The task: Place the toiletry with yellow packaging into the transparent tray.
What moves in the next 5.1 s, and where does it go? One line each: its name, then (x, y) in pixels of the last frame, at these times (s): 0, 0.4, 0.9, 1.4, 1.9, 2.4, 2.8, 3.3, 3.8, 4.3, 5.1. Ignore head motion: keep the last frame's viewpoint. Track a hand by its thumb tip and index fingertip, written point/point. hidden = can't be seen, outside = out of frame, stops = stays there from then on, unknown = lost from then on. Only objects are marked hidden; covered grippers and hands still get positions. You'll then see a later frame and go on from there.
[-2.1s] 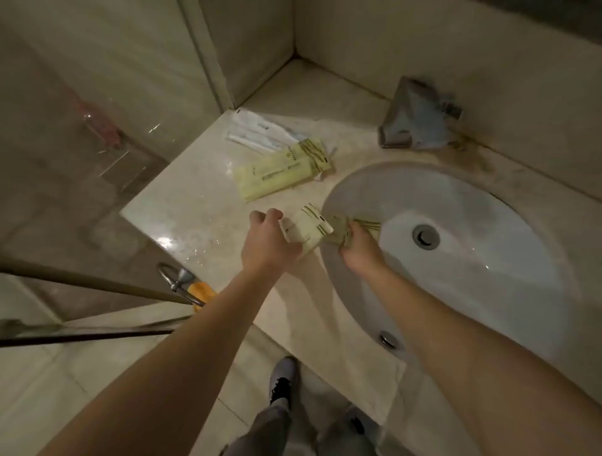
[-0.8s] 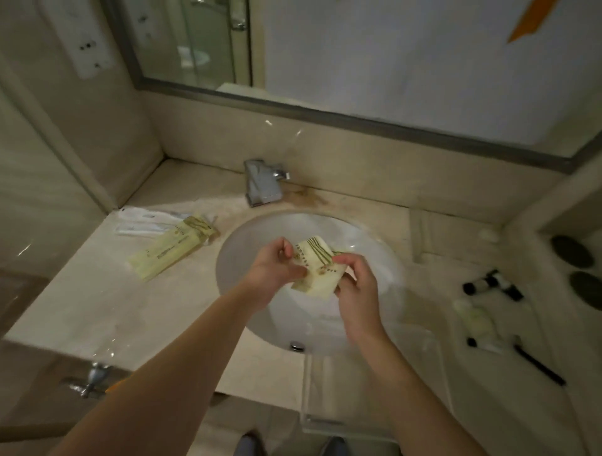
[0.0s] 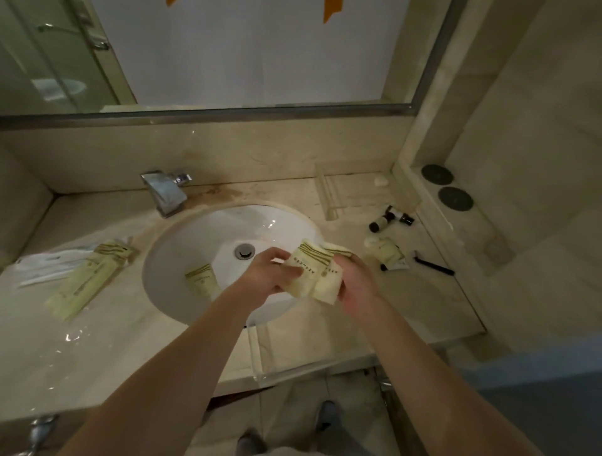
small yellow sachet: (313, 273) (316, 312) (294, 353) (298, 353) (290, 358) stops
small yellow sachet: (337, 254) (323, 324) (300, 359) (304, 356) (300, 360) hidden hidden hidden hidden hidden hidden
small yellow sachet: (202, 280) (202, 280) (202, 280) (202, 280) (202, 280) (202, 280) (202, 280) (208, 279) (213, 278) (248, 248) (288, 248)
small yellow sachet: (388, 251) (388, 251) (388, 251) (388, 251) (388, 251) (388, 251) (386, 248) (385, 244) (350, 234) (338, 241) (334, 246)
left hand: (303, 273)/(294, 261) (293, 297)/(281, 285) (281, 349)/(277, 311) (282, 334)/(275, 317) (284, 365)/(277, 332) (312, 293)/(302, 280) (289, 247)/(283, 245) (222, 274)/(210, 268) (227, 287)/(217, 288) (248, 245)/(240, 241) (292, 256)/(297, 238)
right hand: (326, 259)/(322, 252) (311, 303)/(307, 295) (287, 336)/(273, 323) (284, 325)/(282, 324) (301, 348)/(294, 328) (316, 278)/(318, 274) (371, 257)/(377, 240) (387, 250)/(386, 244) (357, 233)/(359, 228) (348, 237)/(349, 233) (347, 242)/(345, 237)

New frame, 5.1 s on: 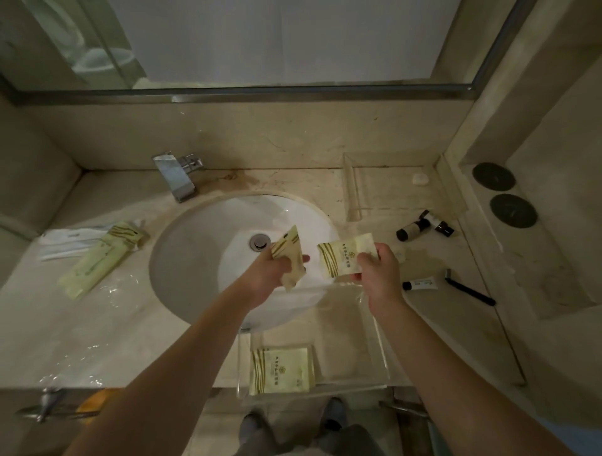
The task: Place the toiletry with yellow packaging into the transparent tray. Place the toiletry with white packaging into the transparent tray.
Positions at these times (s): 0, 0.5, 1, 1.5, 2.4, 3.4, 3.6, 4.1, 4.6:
small yellow sachet: (290, 257) (308, 278) (308, 277) (329, 296) (324, 344) (323, 353) (335, 361) (341, 359) (341, 359)
small yellow sachet: (347, 256) (344, 265) (364, 262) (348, 287) hidden hidden hidden hidden hidden
left hand: (293, 268)/(301, 248) (307, 269)/(303, 276) (302, 287)/(301, 270) (312, 313)/(316, 290) (303, 393)/(309, 329) (303, 384)/(307, 336) (304, 378)/(306, 331) (197, 301)/(193, 290) (65, 287)/(59, 282)
right hand: (362, 256)/(361, 248) (359, 268)/(358, 256) (372, 267)/(374, 254) (343, 297)/(344, 275) (338, 352)/(331, 323) (330, 363)/(326, 334) (319, 345)/(322, 324) (208, 288)/(210, 292) (118, 265)/(122, 258)

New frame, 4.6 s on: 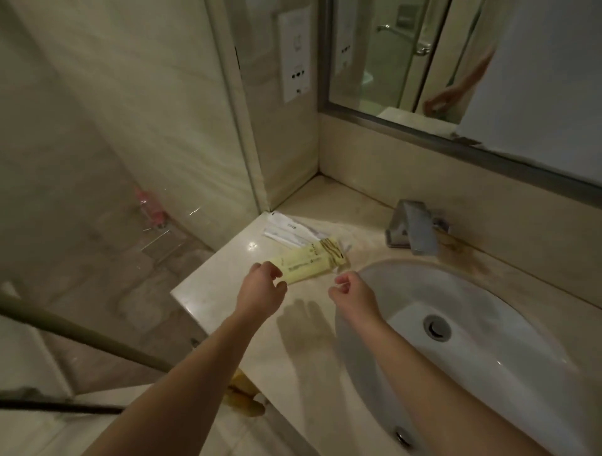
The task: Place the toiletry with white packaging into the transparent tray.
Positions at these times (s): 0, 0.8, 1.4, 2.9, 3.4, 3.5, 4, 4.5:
long yellow packet: (305, 260) (313, 268) (369, 305) outside outside outside outside outside
left hand: (283, 282)/(278, 272) (289, 281)/(291, 272) (362, 298)/(361, 305) outside outside/(477, 454) outside/(475, 453) outside outside
right hand: (330, 290)/(333, 283) (328, 253)/(334, 257) (398, 298)/(401, 279) outside outside outside outside outside

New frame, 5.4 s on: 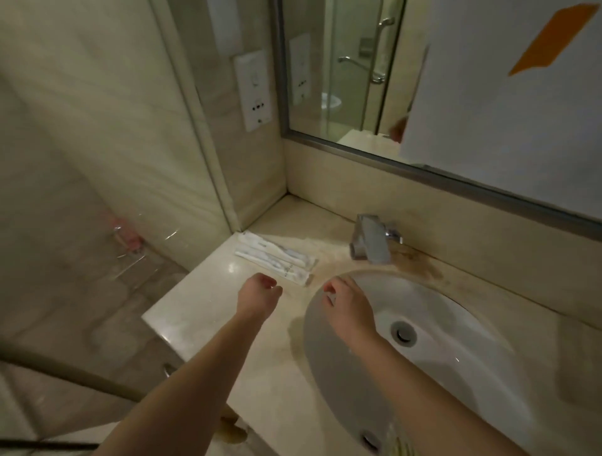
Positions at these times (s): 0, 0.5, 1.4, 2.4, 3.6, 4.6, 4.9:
white toothbrush packets: (275, 259) (267, 253) (290, 277) (399, 355) outside outside outside
left hand: (282, 291)/(277, 286) (269, 274)/(262, 271) (296, 288)/(292, 281) (401, 366)/(408, 355) outside outside outside
right hand: (327, 293)/(326, 290) (286, 270)/(297, 246) (312, 286)/(299, 292) (424, 404)/(413, 403) outside outside outside

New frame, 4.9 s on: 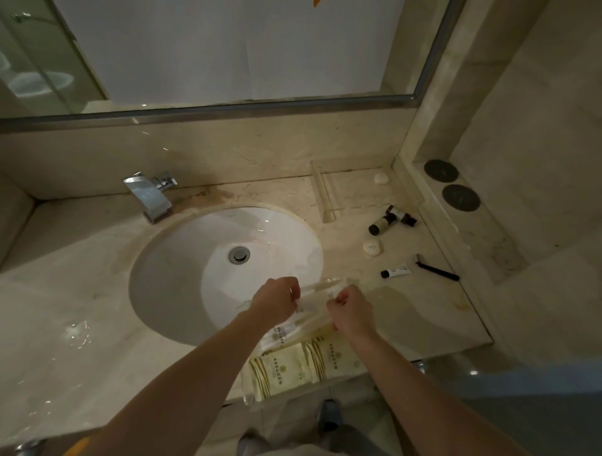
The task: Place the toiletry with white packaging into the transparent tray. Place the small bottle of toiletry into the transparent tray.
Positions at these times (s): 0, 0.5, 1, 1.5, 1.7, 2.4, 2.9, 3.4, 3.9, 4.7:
white toothbrush packets: (309, 312) (302, 313) (305, 315) (316, 322) stops
small dark bottle: (382, 224) (382, 224) (382, 224) (382, 224) (382, 224) (382, 224) (382, 224) (367, 226) (334, 239) (281, 313)
small dark bottle: (402, 215) (402, 215) (402, 215) (402, 215) (402, 215) (402, 215) (400, 215) (401, 218) (373, 236) (319, 308)
left hand: (290, 300)/(297, 299) (285, 333)/(276, 321) (299, 317)/(285, 314) (352, 267)/(347, 270) (365, 256)/(363, 258) (378, 238)/(378, 234) (379, 225)/(369, 225) (364, 224)/(359, 221) (328, 240)/(328, 231) (267, 327)/(268, 316)
right hand: (331, 300)/(334, 300) (325, 307)/(324, 292) (325, 304)/(328, 294) (364, 276)/(365, 270) (383, 273)/(381, 271) (407, 246)/(408, 242) (405, 221)/(408, 213) (405, 224)/(407, 220) (388, 240)/(384, 231) (334, 304)/(326, 299)

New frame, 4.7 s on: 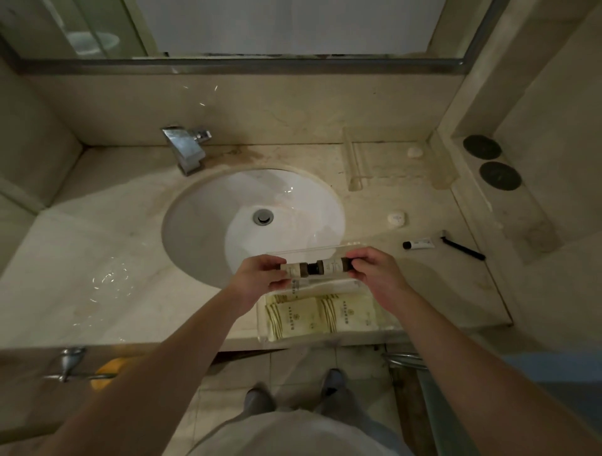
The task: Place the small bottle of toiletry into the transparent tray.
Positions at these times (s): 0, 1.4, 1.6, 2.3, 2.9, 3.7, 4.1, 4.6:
small dark bottle: (299, 270) (299, 296) (313, 300) stops
small dark bottle: (337, 266) (327, 292) (333, 293) stops
left hand: (285, 276)/(287, 266) (304, 286)/(300, 270) (323, 265)/(318, 253) (403, 211)/(400, 205) (403, 217)/(402, 208) (399, 204)/(400, 185) (398, 204)/(399, 189) (411, 199)/(394, 186)
right hand: (352, 265)/(345, 258) (326, 291)/(336, 278) (344, 266)/(349, 261) (423, 205)/(422, 206) (405, 193)/(413, 175) (396, 171)/(406, 157) (393, 194)/(403, 176) (405, 214)/(406, 209)

